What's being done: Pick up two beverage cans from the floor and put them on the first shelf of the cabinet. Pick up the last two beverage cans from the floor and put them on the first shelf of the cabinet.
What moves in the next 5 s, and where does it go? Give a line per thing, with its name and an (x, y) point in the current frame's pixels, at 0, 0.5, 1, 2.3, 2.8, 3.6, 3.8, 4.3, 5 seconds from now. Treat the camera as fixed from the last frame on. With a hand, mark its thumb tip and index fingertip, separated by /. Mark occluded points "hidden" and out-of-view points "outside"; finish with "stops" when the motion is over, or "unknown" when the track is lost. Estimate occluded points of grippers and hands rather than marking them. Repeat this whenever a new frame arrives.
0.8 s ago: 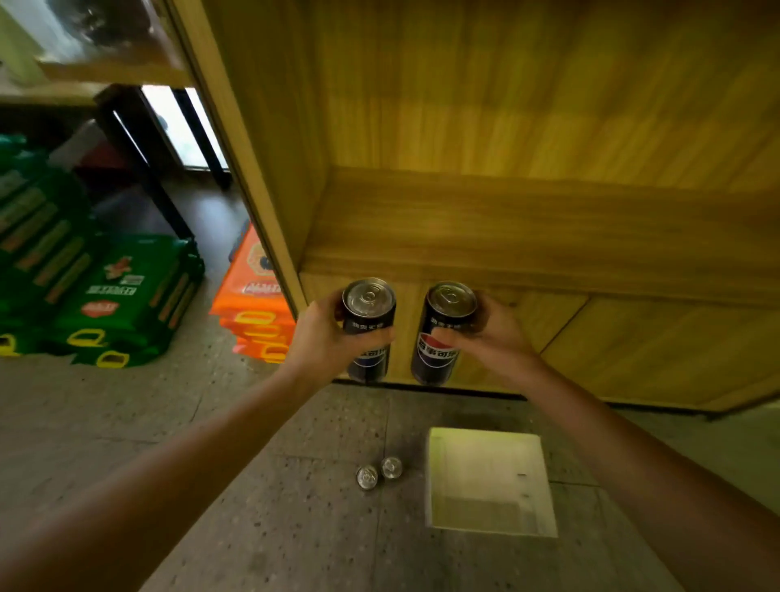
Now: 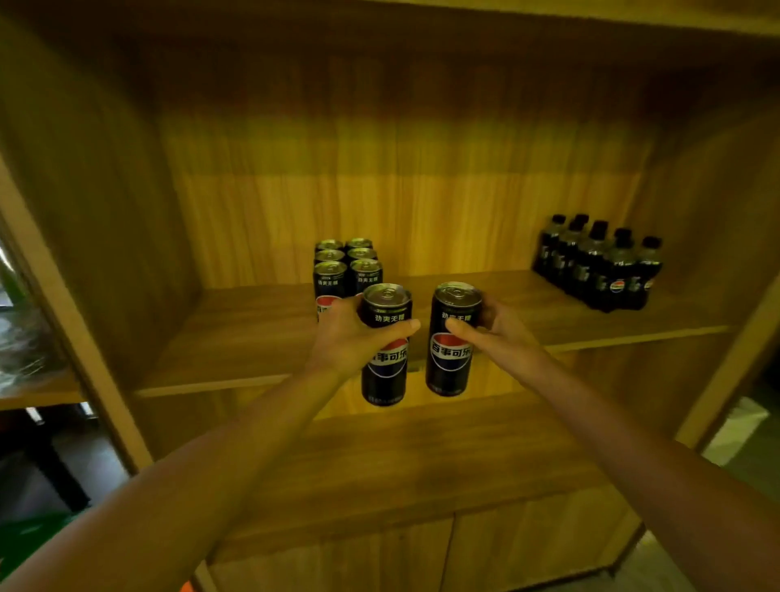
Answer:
black Pepsi can: (385, 344) (416, 293) (424, 289) (415, 281) (416, 273) stops
black Pepsi can: (452, 339) (460, 286) (456, 284) (443, 278) stops
left hand: (417, 325)/(397, 302) (442, 277)/(420, 265) (445, 273)/(425, 265) (431, 307)/(396, 275) (409, 282)/(378, 225) (150, 532)/(119, 441) (171, 585)/(143, 501) outside outside
right hand: (442, 320)/(455, 291) (452, 273)/(454, 254) (449, 272)/(451, 258) (441, 301)/(462, 279) (421, 262)/(428, 216) (211, 495)/(238, 412) (226, 547)/(252, 470) outside outside

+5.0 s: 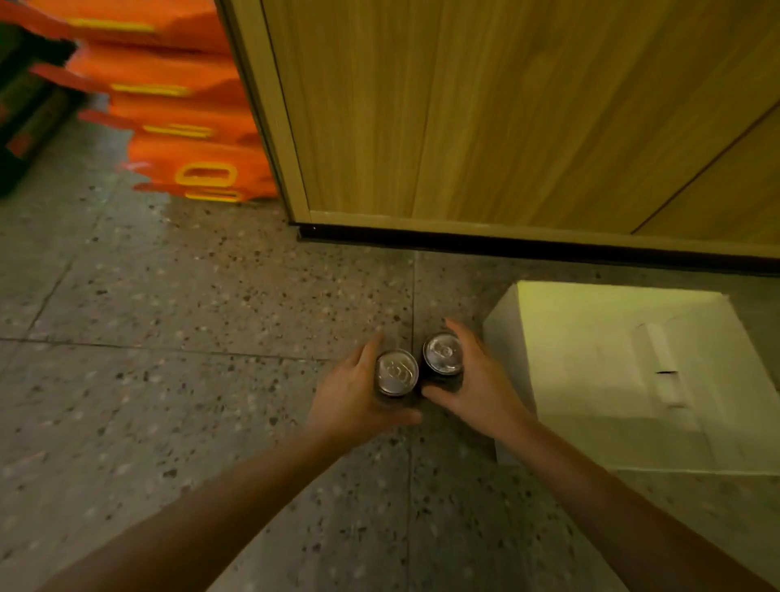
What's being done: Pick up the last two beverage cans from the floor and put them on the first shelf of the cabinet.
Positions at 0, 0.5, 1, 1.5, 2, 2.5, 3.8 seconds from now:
left hand: (424, 413)/(382, 327) (423, 391)/(389, 354) outside unknown
right hand: (416, 387)/(444, 315) (418, 378)/(438, 336) outside unknown

